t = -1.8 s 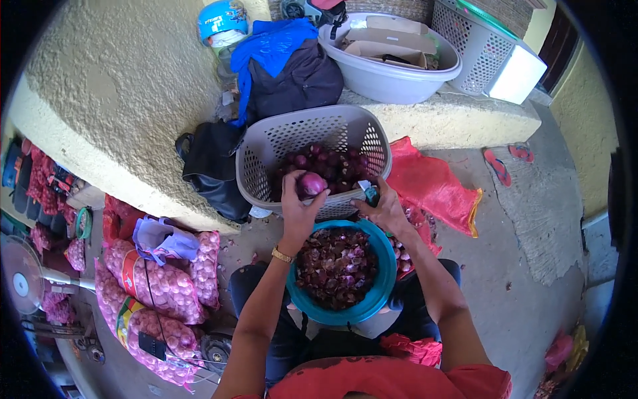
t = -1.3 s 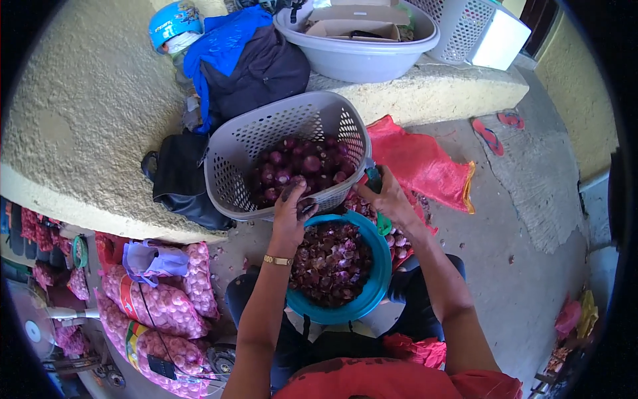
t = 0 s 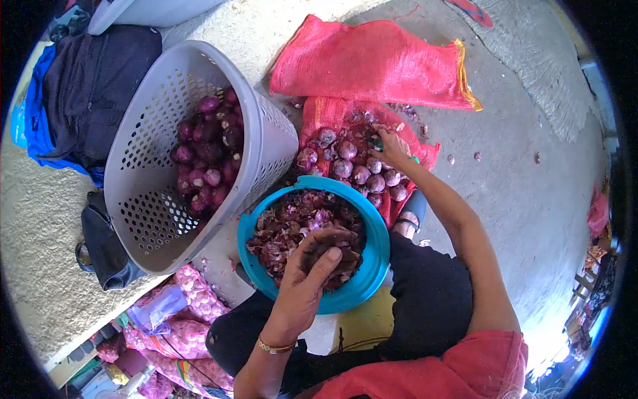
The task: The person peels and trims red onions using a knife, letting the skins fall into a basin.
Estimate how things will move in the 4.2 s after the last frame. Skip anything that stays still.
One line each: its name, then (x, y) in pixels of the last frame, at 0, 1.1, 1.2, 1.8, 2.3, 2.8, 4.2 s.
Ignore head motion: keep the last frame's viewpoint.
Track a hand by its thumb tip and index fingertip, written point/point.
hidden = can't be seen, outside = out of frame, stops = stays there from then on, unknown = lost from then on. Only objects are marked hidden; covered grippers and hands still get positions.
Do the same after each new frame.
red onion with dry skin: hidden (279, 263) (256, 283) (219, 299) (212, 298) (216, 280) (216, 294)
green-handled knife: (376, 145) (285, 248) (262, 272) (250, 268) (238, 288) (230, 279) (249, 297)
left hand: (337, 249)/(345, 233) (268, 295)/(270, 264) (258, 305)/(256, 272) (199, 304)/(213, 284) (172, 295)/(205, 269) (185, 282)/(217, 259) (232, 308)/(202, 280)
right hand: (373, 150)/(374, 126) (290, 283)/(290, 246) (267, 292)/(265, 268) (234, 289)/(240, 248) (225, 298)/(218, 272) (220, 297)/(219, 275) (212, 283)/(222, 286)

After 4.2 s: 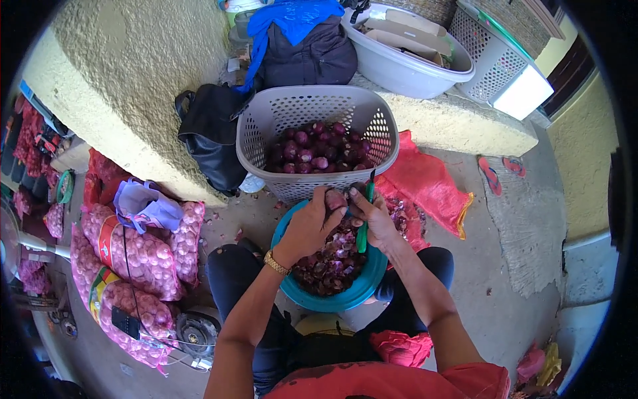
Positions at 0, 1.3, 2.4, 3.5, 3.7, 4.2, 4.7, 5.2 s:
red onion with dry skin: (335, 200) (331, 196) (325, 197) (332, 202) (329, 199) (321, 195) (326, 193) (337, 195)
green-handled knife: (367, 207) (358, 212) (337, 211) (363, 200) (364, 199) (363, 211) (362, 198) (364, 192)
left hand: (343, 212)/(329, 190) (337, 210)/(323, 185) (333, 207)/(318, 187) (342, 211)/(332, 188) (338, 205)/(330, 190) (313, 187)/(324, 183) (308, 178)/(327, 181) (336, 192)/(339, 183)
right hand: (353, 189)/(354, 195) (355, 205)/(362, 200) (346, 222)/(347, 214) (350, 207)/(349, 202) (354, 205)/(352, 199) (356, 220)/(360, 210) (349, 201)/(350, 193) (349, 198)/(349, 189)

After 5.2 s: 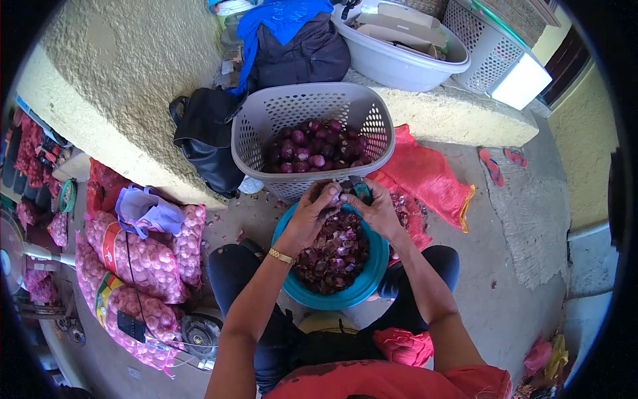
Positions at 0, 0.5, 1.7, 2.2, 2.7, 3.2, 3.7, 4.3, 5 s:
green-handled knife: (360, 190) (361, 196) (360, 204) (361, 204) (362, 204) (356, 201) (357, 202) (356, 222) (357, 202)
left hand: (330, 191)/(334, 181) (340, 211)/(331, 176) (341, 219)/(341, 184) (339, 215)/(342, 189) (331, 206)/(332, 177) (337, 216)/(334, 180) (338, 219)/(334, 184) (326, 201)/(329, 176) (331, 214)/(333, 180)
right hand: (344, 197)/(344, 187) (356, 190)/(354, 189) (347, 210)/(360, 203) (349, 210)/(358, 209) (348, 218)/(363, 211) (346, 211)/(359, 204) (347, 205)/(355, 211) (342, 232)/(355, 225) (345, 210)/(358, 204)

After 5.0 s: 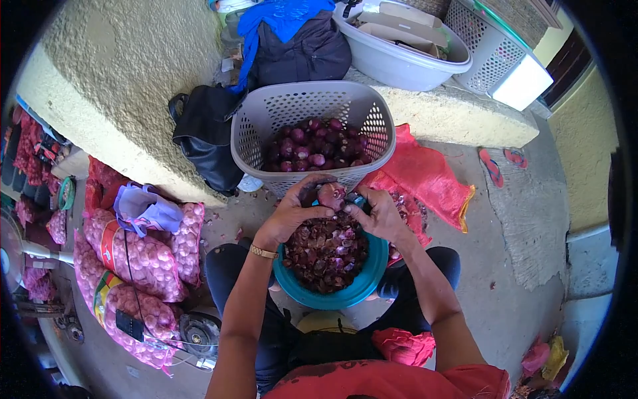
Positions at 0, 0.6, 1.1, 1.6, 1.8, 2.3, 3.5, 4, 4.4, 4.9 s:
green-handled knife: (357, 201) (357, 202) (355, 223) (357, 201) (357, 202) (356, 204) (359, 205) (360, 206) (357, 211) (361, 192)
left hand: (331, 213)/(333, 179) (334, 217)/(334, 185) (330, 207)/(329, 178) (332, 214)/(334, 180) (334, 215)/(334, 182) (333, 217)/(335, 185) (330, 207)/(331, 181) (333, 208)/(334, 183) (327, 198)/(330, 175) (336, 214)/(334, 180)
right hand: (345, 209)/(358, 203) (347, 207)/(356, 209) (342, 227)/(353, 220) (344, 211)/(356, 203) (345, 211)/(356, 204) (349, 204)/(356, 212) (345, 215)/(359, 207) (346, 213)/(360, 209) (345, 222)/(357, 211) (348, 195)/(351, 189)

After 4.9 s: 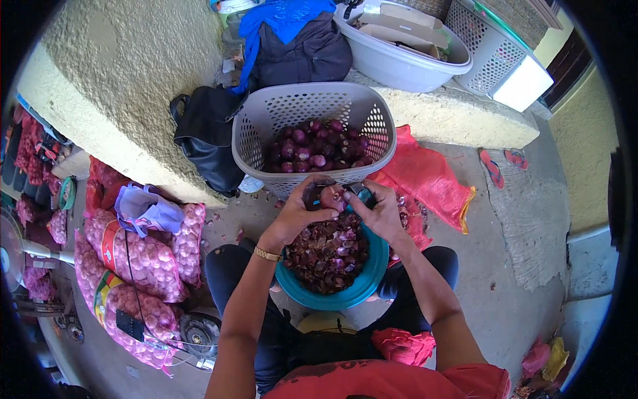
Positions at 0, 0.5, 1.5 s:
green-handled knife: (362, 194) (363, 190) (349, 206)
left hand: (337, 215)/(335, 181) (333, 201)/(329, 173) (318, 182)/(336, 187)
right hand: (348, 196)/(351, 190) (351, 192)/(353, 187) (336, 215)/(351, 202)

